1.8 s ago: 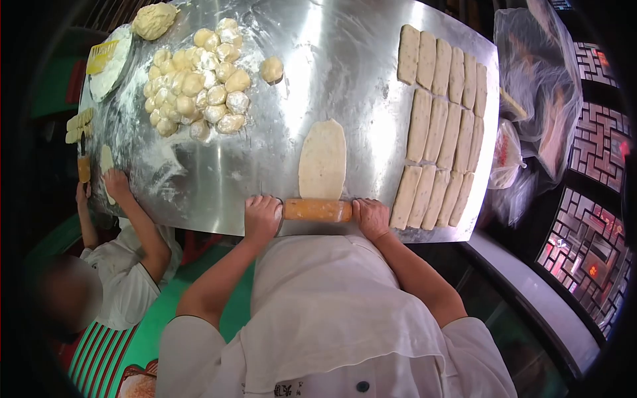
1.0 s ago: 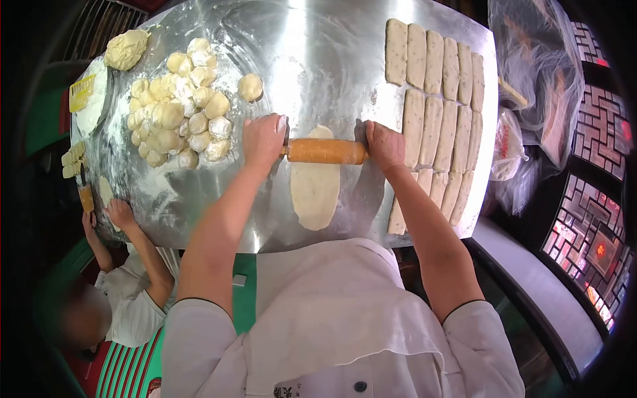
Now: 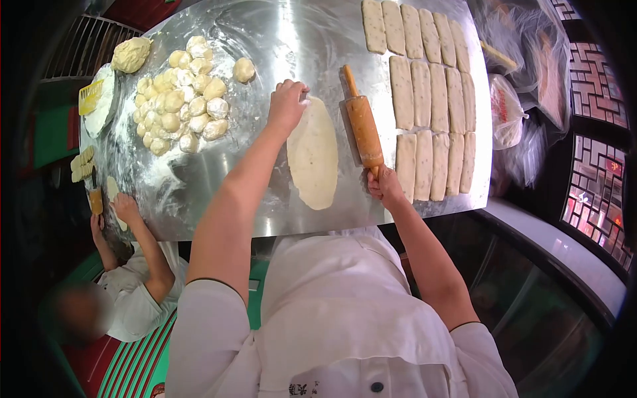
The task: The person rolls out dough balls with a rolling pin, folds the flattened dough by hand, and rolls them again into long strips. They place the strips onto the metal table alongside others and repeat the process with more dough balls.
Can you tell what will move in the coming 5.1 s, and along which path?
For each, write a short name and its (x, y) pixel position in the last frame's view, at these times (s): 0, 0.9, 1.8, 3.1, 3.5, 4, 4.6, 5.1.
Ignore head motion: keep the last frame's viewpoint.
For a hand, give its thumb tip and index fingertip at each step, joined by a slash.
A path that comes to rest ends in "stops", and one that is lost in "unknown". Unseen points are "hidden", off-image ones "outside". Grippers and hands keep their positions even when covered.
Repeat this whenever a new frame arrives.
wooden rolling pin: (364, 131) (360, 132) (360, 132) (359, 131) (353, 132) (283, 184) (281, 178) (277, 138)
speckled dough piece: (313, 153) (313, 170) (314, 158) (313, 180) (276, 176) (265, 170) stops
left hand: (307, 98)/(305, 90) (314, 198)/(315, 192) (320, 197)/(328, 182) (309, 185)/(304, 169) (275, 185)/(270, 186) (240, 188)/(240, 191) (238, 176)/(239, 182) (226, 126)/(228, 142)
right hand: (378, 160)/(372, 177) (377, 160)/(373, 179) (377, 160)/(373, 179) (376, 159)/(371, 178) (372, 163)/(369, 177) (315, 159)/(329, 170) (315, 148)/(326, 158) (305, 96)/(316, 104)

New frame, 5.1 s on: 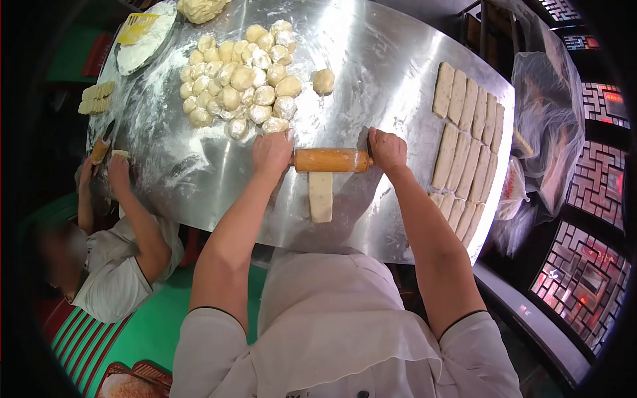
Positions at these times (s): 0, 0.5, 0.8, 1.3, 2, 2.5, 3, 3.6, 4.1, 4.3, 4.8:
wooden rolling pin: (331, 160) (329, 226) (333, 179) (332, 223) (365, 170) (369, 175) stops
speckled dough piece: (320, 190) (320, 190) (320, 190) (320, 190) (325, 198) (363, 222) (427, 166) (431, 147) stops
left hand: (288, 130)/(281, 145) (295, 221)/(289, 223) (296, 155)/(289, 160) (295, 217)/(291, 218) (320, 169)/(315, 157) (358, 214)/(354, 204) (431, 139)/(427, 138) (435, 124)/(436, 114) (429, 147)/(426, 128) (430, 153)/(426, 134) (381, 164)/(387, 152)
right hand: (372, 132)/(376, 142) (367, 215)/(369, 222) (374, 159)/(377, 171) (369, 210)/(372, 218) (399, 193)/(390, 203) (385, 227)/(389, 205) (427, 185)/(419, 183) (428, 162)/(423, 165) (449, 190)/(446, 187) (458, 180)/(457, 176) (404, 202)/(410, 192)

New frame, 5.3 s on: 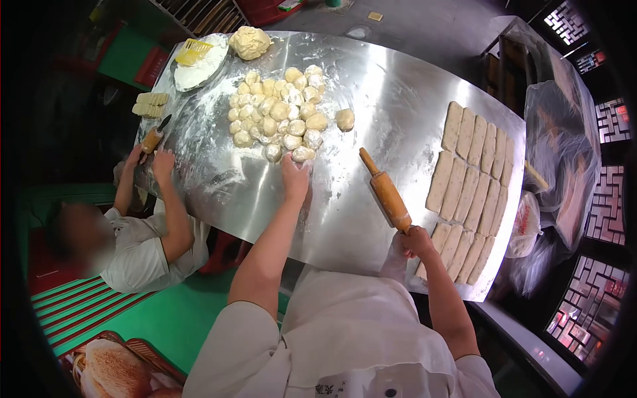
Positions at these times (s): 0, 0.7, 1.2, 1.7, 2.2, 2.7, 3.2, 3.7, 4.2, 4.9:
wooden rolling pin: (390, 200) (395, 199) (397, 198) (395, 197) (391, 196) (390, 204) (344, 224) (348, 218) (352, 234) (398, 206)
speckled dough piece: (274, 151) (274, 151) (277, 159) (296, 185) (340, 223) (341, 218) (340, 214) (340, 214) (332, 209) (364, 219)
left hand: (304, 164)/(292, 153) (262, 175)/(257, 159) (283, 165)/(273, 150) (302, 194)/(295, 177) (344, 233)/(341, 215) (365, 219)/(364, 193) (315, 200)/(314, 197) (316, 192)/(311, 197) (324, 203)/(317, 196) (357, 213)/(351, 209)
right hand: (400, 237)/(404, 243) (397, 234)/(404, 243) (398, 233)/(404, 242) (398, 233)/(405, 242) (398, 234)/(404, 242) (399, 235)/(410, 232) (367, 229)/(377, 228) (384, 206)/(387, 216) (386, 230)/(389, 239) (420, 228)/(414, 239)

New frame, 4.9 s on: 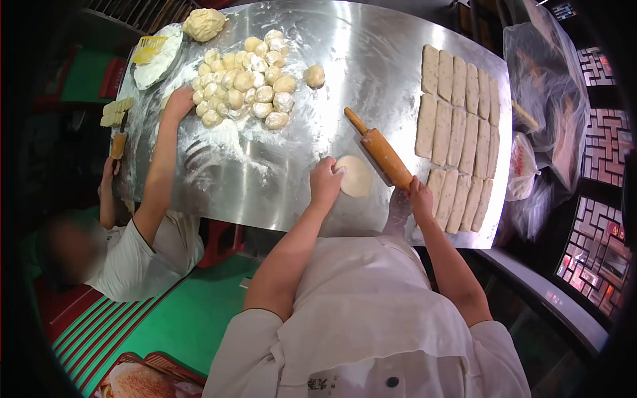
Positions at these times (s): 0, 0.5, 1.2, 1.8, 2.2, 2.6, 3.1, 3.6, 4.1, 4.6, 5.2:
wooden rolling pin: (386, 158) (382, 161) (330, 199) (326, 162) (336, 191) (348, 196) (381, 152) (335, 201) (334, 181) (338, 157) (354, 195)
speckled dough piece: (352, 176) (237, 151) (323, 180) (323, 180) (325, 174) (303, 176) (276, 151) (334, 177) (334, 177) (334, 177) (318, 174)
left hand: (343, 170)/(336, 167) (245, 165)/(240, 160) (295, 182)/(290, 188) (287, 149)/(284, 157) (311, 164)/(302, 148) (287, 173)/(281, 172) (287, 172)/(282, 166) (297, 197)/(295, 195) (299, 168)/(294, 171) (301, 136)/(296, 137) (301, 150)/(298, 152)
right hand: (413, 177)/(409, 190) (404, 188)/(408, 184) (364, 187)/(371, 195) (362, 137)/(368, 149) (370, 175)/(376, 185) (383, 185)/(389, 196) (409, 171)/(405, 182) (370, 194)/(376, 203) (371, 163)/(376, 172) (374, 134)/(379, 144) (390, 186)/(396, 197)

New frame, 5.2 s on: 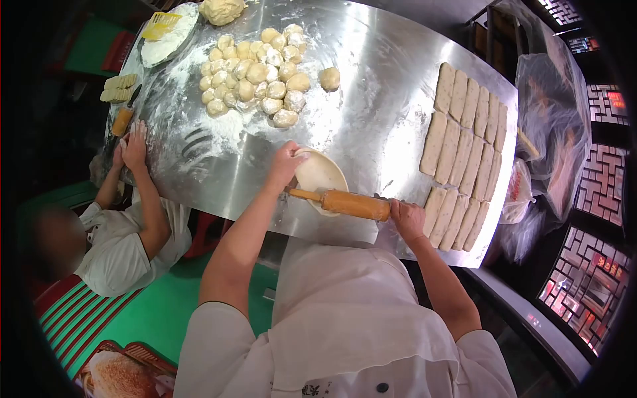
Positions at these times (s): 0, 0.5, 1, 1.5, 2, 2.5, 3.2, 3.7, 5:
wooden rolling pin: (355, 205) (373, 192) (383, 178) (340, 181) (344, 162) (341, 182) (338, 226) (396, 157) (392, 157)
speckled dough piece: (321, 179) (205, 139) (336, 180) (340, 172) (340, 172) (340, 172) (340, 172) (339, 177) (342, 183)
left hand: (307, 154)/(305, 154) (202, 141)/(195, 144) (341, 221)/(344, 210) (308, 159)/(300, 168) (309, 132)/(301, 136) (307, 161)/(298, 171) (302, 218)/(298, 220) (341, 132)/(339, 126) (337, 210)/(347, 200)
right hand: (393, 200)/(397, 212) (405, 203)/(404, 213) (415, 194)/(409, 210) (378, 168)/(382, 182) (382, 142)/(386, 154) (379, 169)/(383, 182) (373, 213)/(377, 222) (401, 188)/(395, 202) (403, 187)/(395, 201)

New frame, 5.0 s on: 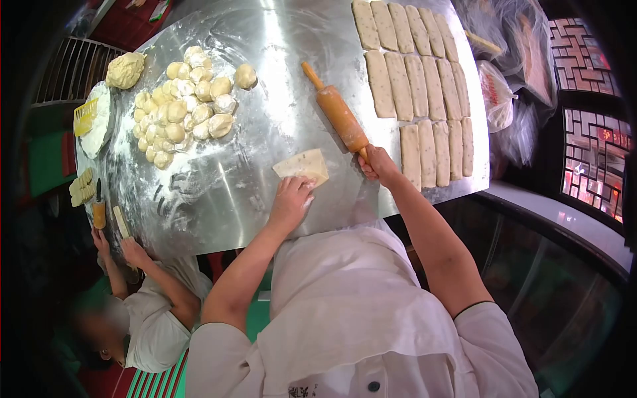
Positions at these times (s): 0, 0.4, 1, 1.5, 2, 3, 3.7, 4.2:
wooden rolling pin: (341, 118) (341, 119) (341, 119) (347, 103) (339, 114) (339, 113) (340, 113) (334, 125)
speckled dough piece: (303, 169) (309, 177) (316, 182) (363, 204) (219, 180) (291, 184) (292, 188) (294, 182)
left hand: (311, 197)/(315, 184) (304, 179)/(304, 163) (327, 187)/(327, 162) (363, 209)/(364, 193) (222, 177)/(213, 165) (284, 179)/(277, 169) (211, 182)/(204, 173) (313, 182)/(297, 157)

